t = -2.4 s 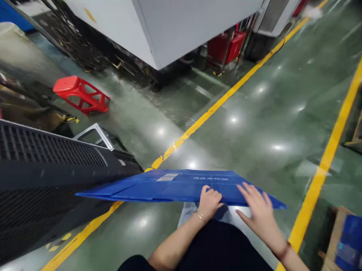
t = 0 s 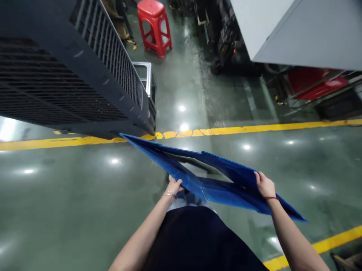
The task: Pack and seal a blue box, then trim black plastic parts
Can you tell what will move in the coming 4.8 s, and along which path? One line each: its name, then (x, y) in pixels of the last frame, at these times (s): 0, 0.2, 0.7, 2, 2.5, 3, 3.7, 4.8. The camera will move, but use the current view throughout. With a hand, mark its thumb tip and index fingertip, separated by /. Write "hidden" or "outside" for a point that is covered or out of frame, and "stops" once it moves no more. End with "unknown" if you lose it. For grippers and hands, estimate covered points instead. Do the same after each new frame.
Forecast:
blue corrugated plastic box: (206, 178) (217, 169) (230, 115) (178, 16) (174, 11) outside outside (171, 25)
left hand: (183, 176)/(183, 176) (189, 165)/(189, 164) (192, 109)/(193, 112) (137, 8)/(139, 12) (152, 33)/(147, 34) (159, 27)/(155, 21) (161, 29)/(157, 31) outside
right hand: (254, 173)/(254, 177) (275, 171)/(273, 178) (279, 138)/(274, 145) (214, 4)/(213, 14) (191, 35)/(191, 34) (193, 43)/(194, 44) (196, 37)/(197, 38) (176, 53)/(181, 49)

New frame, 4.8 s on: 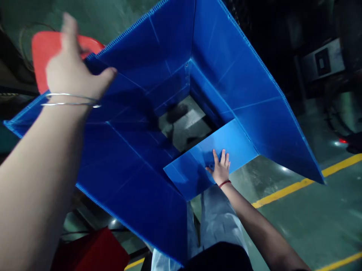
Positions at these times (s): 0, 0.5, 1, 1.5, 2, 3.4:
blue corrugated plastic box: (181, 128) (185, 136) (192, 135) (181, 145) (176, 148) (172, 156)
left hand: (122, 63)/(84, 26) (185, 141)/(174, 125) (193, 151)/(179, 126) (191, 151)/(179, 125) (175, 138)/(168, 125) (170, 150)/(165, 149)
right hand: (209, 166)/(215, 150) (209, 168)/(213, 150) (213, 169)/(215, 155) (230, 179)/(234, 164) (213, 174)/(214, 161) (192, 152)/(187, 135)

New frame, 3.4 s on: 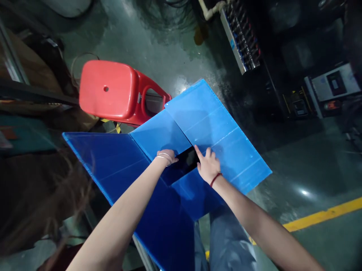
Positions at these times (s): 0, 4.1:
blue corrugated plastic box: (181, 166) (198, 153)
left hand: (178, 159)/(174, 158) (65, 231)/(34, 238)

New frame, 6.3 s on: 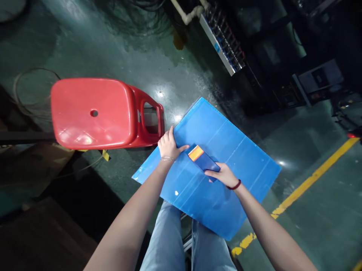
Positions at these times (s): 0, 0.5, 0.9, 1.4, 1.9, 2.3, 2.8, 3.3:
orange and blue tape dispenser: (204, 160) (207, 162) (203, 167) (207, 171) (222, 173) (222, 174) (216, 171) (210, 169)
left hand: (189, 146)/(171, 128) (189, 145)/(172, 130) (196, 148)/(194, 153) (200, 160)/(198, 161) (210, 159)/(210, 161) (200, 158)/(202, 160) (162, 129)/(164, 130) (174, 138)/(174, 138)
right hand: (205, 174)/(210, 174) (211, 168)/(216, 173) (209, 173)/(204, 171) (212, 176)/(212, 177) (217, 178)/(224, 183) (218, 179)/(224, 181) (214, 175)/(221, 180) (210, 173)/(217, 178)

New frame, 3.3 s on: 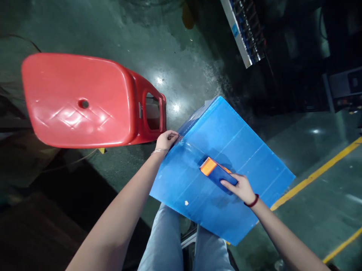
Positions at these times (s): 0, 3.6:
blue corrugated plastic box: (222, 169) (240, 162)
orange and blue tape dispenser: (218, 174) (242, 191)
left hand: (180, 137)/(179, 137) (250, 196)/(251, 178)
right hand: (220, 181)/(225, 185) (244, 191)/(239, 192)

